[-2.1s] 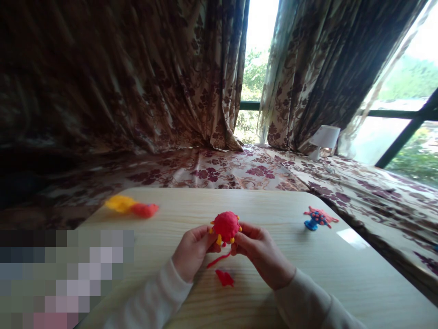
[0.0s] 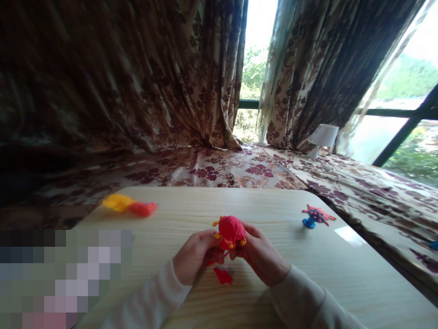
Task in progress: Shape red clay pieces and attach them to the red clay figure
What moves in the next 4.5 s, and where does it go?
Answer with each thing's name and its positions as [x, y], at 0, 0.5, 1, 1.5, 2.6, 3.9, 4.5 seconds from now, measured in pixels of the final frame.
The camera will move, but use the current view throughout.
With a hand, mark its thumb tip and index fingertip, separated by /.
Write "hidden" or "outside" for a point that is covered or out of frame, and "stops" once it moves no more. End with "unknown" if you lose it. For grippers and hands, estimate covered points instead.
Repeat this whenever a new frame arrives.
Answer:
red clay figure with yellow trim: [231, 231] [229, 236] [218, 223] [224, 229] [222, 226] [227, 231] [223, 227]
left hand: [227, 235]/[227, 247] [227, 231]/[227, 251] [220, 224]/[218, 236] [223, 229]/[224, 232] [221, 229]/[222, 233] [224, 232]/[225, 235] [225, 231]/[223, 233]
right hand: [228, 225]/[220, 227] [224, 234]/[218, 230] [229, 223]/[226, 239] [228, 226]/[231, 240] [226, 228]/[227, 244] [227, 227]/[233, 242] [227, 224]/[229, 239]

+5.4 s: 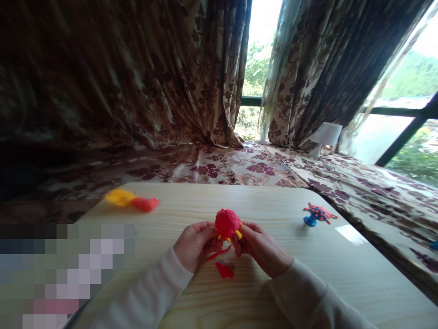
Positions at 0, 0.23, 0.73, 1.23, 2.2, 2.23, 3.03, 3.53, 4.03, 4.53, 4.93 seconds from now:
red clay figure with yellow trim: [227, 224] [224, 221] [229, 221] [230, 221] [227, 220] [227, 220] [203, 211] [190, 200] [191, 189] [182, 187] [183, 185]
right hand: [230, 223]/[234, 239] [229, 223]/[230, 237] [227, 226]/[228, 236] [229, 225]/[229, 236] [227, 226]/[230, 238] [227, 226]/[231, 239] [233, 218]/[230, 230] [243, 212]/[237, 221] [226, 200]/[224, 200] [192, 190]/[169, 175] [194, 194]/[173, 174]

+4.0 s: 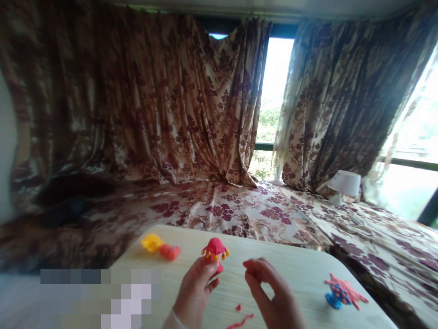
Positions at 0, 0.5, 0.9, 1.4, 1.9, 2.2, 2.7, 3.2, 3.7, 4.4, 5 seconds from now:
red clay figure with yellow trim: [216, 251] [209, 251] [212, 252] [212, 254] [210, 255] [211, 253] [210, 258] [202, 265] [196, 277] stops
left hand: [218, 261]/[215, 261] [212, 262]/[209, 262] [207, 264]/[210, 261] [215, 272]/[214, 258] [216, 270]/[212, 257] [216, 270]/[212, 256] [213, 271]/[206, 256] [205, 276]/[195, 259] [186, 320]/[194, 290] [194, 310]/[194, 293] [195, 311]/[195, 293]
right hand: [246, 273]/[243, 270] [221, 261]/[207, 248] [223, 266]/[211, 249] [221, 262]/[216, 249] [224, 259]/[209, 250] [224, 264]/[215, 248] [223, 264]/[221, 252] [204, 263]/[199, 254] [195, 274]/[194, 264] [220, 299]/[209, 294] [217, 301]/[208, 294]

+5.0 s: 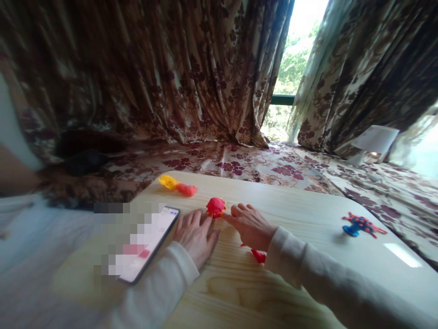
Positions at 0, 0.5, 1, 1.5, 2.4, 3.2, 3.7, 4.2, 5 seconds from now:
left hand: [215, 229]/[213, 218] [217, 227]/[212, 216] [221, 224]/[211, 211] [218, 234]/[211, 213] [220, 234]/[213, 213] [222, 234]/[214, 212] [220, 230]/[213, 210] [222, 230]/[212, 210] [199, 240]/[198, 221]
right hand: [235, 223]/[225, 219] [236, 219]/[228, 217] [237, 219]/[226, 215] [235, 219]/[226, 215] [233, 214]/[227, 211] [235, 220]/[225, 215] [235, 219]/[225, 216] [241, 220]/[228, 213] [210, 198]/[212, 191]

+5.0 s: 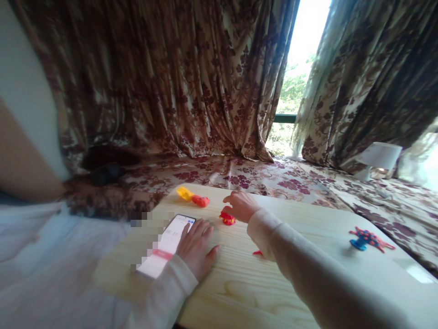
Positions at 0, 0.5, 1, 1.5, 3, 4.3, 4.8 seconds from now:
thin red clay strip: hidden hidden hidden hidden [271, 246] [266, 224] [273, 226]
left hand: [215, 246]/[213, 230] [226, 241]/[225, 222] [227, 238]/[227, 223] [230, 239]/[230, 222] [268, 216]/[271, 219] [266, 233]/[265, 231] [274, 229]/[279, 237]
right hand: [224, 208]/[224, 202] [228, 210]/[228, 205] [228, 210]/[228, 205] [227, 210]/[227, 205] [275, 239]/[266, 244] [279, 231]/[274, 234] [275, 231]/[272, 233]

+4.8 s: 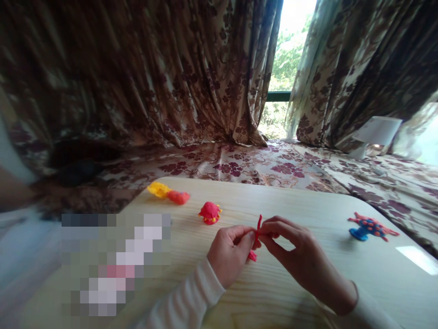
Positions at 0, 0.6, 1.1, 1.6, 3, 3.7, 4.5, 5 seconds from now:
left hand: [260, 232]/[266, 240] [261, 235]/[266, 242] [258, 230]/[264, 248] [263, 234]/[268, 239] [265, 231]/[264, 244] [266, 230]/[260, 250] [259, 228]/[257, 246] [259, 227]/[260, 244]

